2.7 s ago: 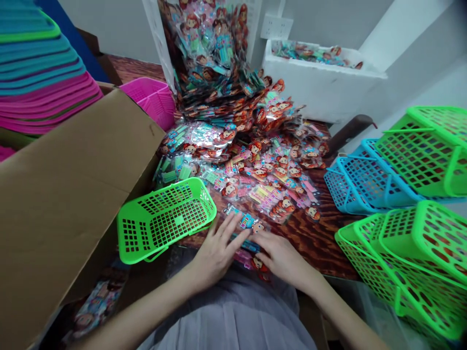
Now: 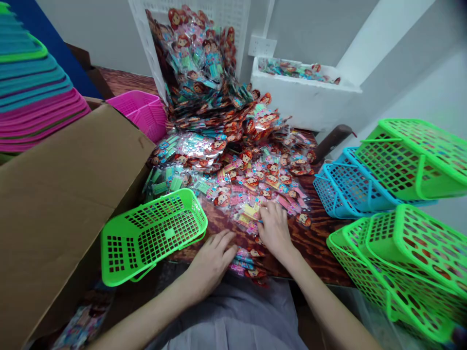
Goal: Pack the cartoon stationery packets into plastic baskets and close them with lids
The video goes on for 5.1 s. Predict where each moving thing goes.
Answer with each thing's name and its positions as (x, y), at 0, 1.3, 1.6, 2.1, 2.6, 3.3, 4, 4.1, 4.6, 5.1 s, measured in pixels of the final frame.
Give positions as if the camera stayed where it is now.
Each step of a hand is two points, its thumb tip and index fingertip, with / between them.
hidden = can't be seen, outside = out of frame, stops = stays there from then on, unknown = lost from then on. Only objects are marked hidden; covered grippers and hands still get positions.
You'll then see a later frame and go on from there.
yellow cartoon packet: (252, 212) (252, 212) (252, 212) (255, 214) (258, 215) (258, 215) (249, 224) (247, 227) hidden hidden
left hand: (227, 257)/(237, 249) (228, 256)/(236, 250) (228, 257)/(239, 252) (233, 258)/(243, 250) (228, 258)/(247, 243) (228, 259)/(244, 242) (231, 259)/(243, 245) (231, 258)/(241, 245) (227, 260)/(250, 239) (224, 263)/(238, 244)
right hand: (262, 220)/(258, 219) (270, 222)/(263, 216) (254, 231)/(249, 230) (266, 230)/(262, 229) (266, 228)/(264, 228) (263, 203)/(255, 202) (253, 231)/(244, 214) (252, 233)/(242, 218) (258, 198)/(258, 200) (282, 202)/(282, 178)

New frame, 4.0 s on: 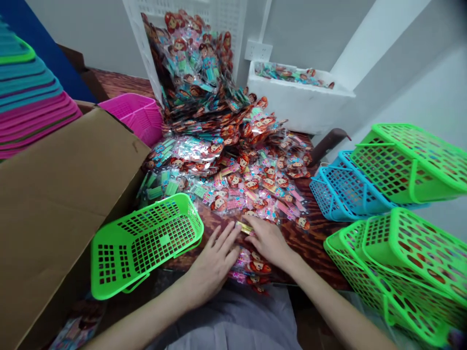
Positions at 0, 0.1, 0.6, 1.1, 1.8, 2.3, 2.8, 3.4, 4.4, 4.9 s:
pink cartoon packet: hidden hidden (278, 206) (269, 206) (244, 246) hidden hidden hidden hidden hidden
pink cartoon packet: hidden hidden hidden hidden hidden hidden hidden hidden (282, 230) (269, 225)
left hand: (227, 265)/(239, 251) (228, 264)/(238, 250) (224, 266)/(247, 245) (221, 269)/(235, 249) (224, 269)/(235, 252) (221, 269)/(235, 243) (228, 268)/(235, 250) (226, 269)/(241, 247) (231, 268)/(243, 249) (223, 266)/(247, 242)
right hand: (250, 235)/(241, 218) (249, 237)/(239, 223) (254, 201)/(255, 203) (279, 206)/(278, 182) (249, 245)/(241, 251) (204, 197)/(202, 189) (239, 245)/(235, 250) (270, 205)/(265, 201) (244, 238)/(237, 222) (269, 232)/(270, 226)

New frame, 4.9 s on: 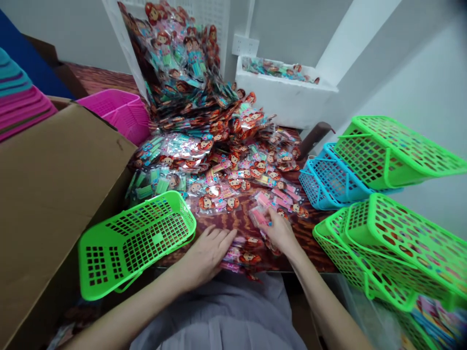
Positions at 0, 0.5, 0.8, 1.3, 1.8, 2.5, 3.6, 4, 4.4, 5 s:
pink cartoon packet: (260, 218) (243, 243) hidden hidden hidden hidden hidden hidden hidden hidden
pink and yellow cartoon packet: hidden (262, 225) (257, 214) hidden hidden hidden hidden hidden hidden hidden
pastel striped cartoon packet: hidden hidden hidden hidden hidden hidden (269, 211) (285, 238) (280, 230) (232, 228)
left hand: (217, 260)/(239, 234) (223, 263)/(237, 242) (221, 262)/(240, 235) (224, 264)/(238, 240) (223, 262)/(237, 240) (222, 260)/(236, 239) (219, 259)/(241, 233) (220, 259)/(239, 235) (226, 258)/(238, 236) (229, 261)/(235, 232)
right hand: (260, 224)/(261, 219) (264, 224)/(266, 219) (255, 221)/(256, 220) (270, 205)/(272, 202) (269, 211)/(269, 209) (258, 220)/(250, 211) (286, 221)/(279, 210) (295, 225)/(299, 220) (285, 235)/(294, 221) (233, 232)/(226, 227)

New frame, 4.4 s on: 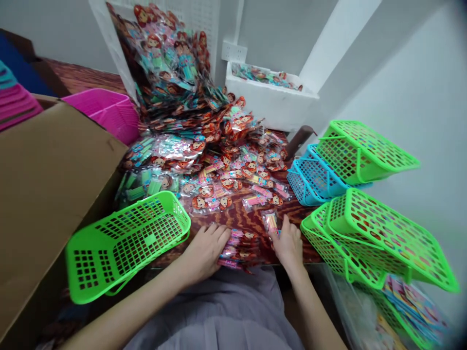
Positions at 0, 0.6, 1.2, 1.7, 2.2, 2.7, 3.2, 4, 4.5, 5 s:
green plastic basket: (128, 244) (128, 244) (128, 244) (141, 240) (185, 231) (184, 232) (185, 234) (157, 229) (136, 225) (136, 225)
stack of pink cartoon packets: (235, 251) (229, 249) (218, 243) (193, 229) (183, 237) (172, 239) (177, 241) (149, 238) (147, 227) (147, 227)
pastel striped cartoon packet: (271, 226) (226, 226) hidden hidden hidden hidden hidden hidden hidden hidden
left hand: (221, 254)/(232, 233) (224, 257)/(229, 229) (189, 295)/(198, 259) (98, 270)/(76, 251) (130, 240)/(132, 224) stops
right hand: (276, 230)/(284, 216) (228, 228)/(221, 224) (227, 252)/(217, 225) (201, 242)/(181, 205) (173, 246)/(161, 230) (154, 266)/(151, 218) (162, 247)/(154, 238) (136, 257)/(151, 226) (194, 176)/(200, 170) (212, 213)/(215, 197)

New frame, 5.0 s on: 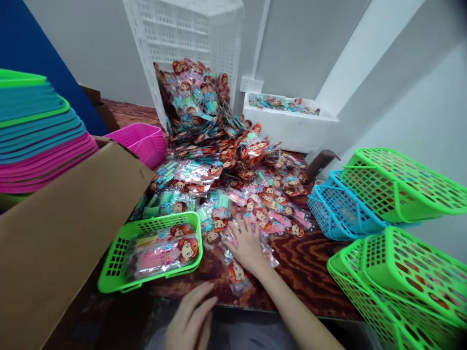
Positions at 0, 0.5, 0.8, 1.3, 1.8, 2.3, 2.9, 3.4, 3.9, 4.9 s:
bunch of green cartoon packets: hidden (231, 212) (241, 222) (233, 257) (237, 263) (239, 270) (239, 270) (246, 255) (252, 264) (246, 268)
left hand: (201, 313)/(212, 301) (242, 254)/(250, 243) (226, 267)/(231, 253) (222, 269)/(225, 250) (218, 273)/(224, 266) (215, 281)/(224, 259) (220, 289)/(220, 250) (227, 273)/(217, 241) (252, 263)/(235, 231) (249, 264)/(237, 240)
right hand: (226, 240)/(230, 223) (230, 218)/(238, 211) (244, 223)/(246, 220) (244, 257)/(237, 254) (268, 263)/(247, 244) (263, 272)/(254, 244) (260, 271)/(249, 253) (253, 262)/(249, 246) (256, 265)/(250, 259) unknown

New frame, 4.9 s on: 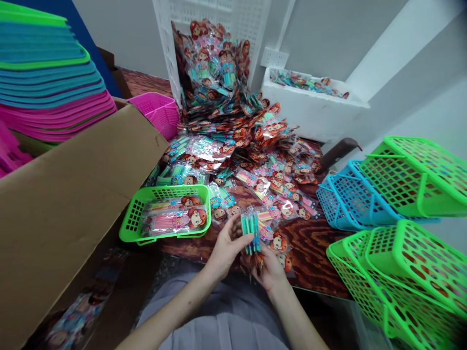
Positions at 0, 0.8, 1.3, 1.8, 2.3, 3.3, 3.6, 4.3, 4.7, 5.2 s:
bunch of green cartoon packets: (251, 238) (253, 241) (253, 237) (251, 254) (236, 262) (240, 264) stops
pink and yellow striped cartoon packet: hidden hidden hidden (261, 221) (261, 221) (267, 208) (270, 208) (303, 250) (265, 224) (254, 222)
left hand: (255, 234)/(244, 215) (257, 237)/(247, 221) (261, 241)/(243, 214) (236, 261)/(255, 243) unknown

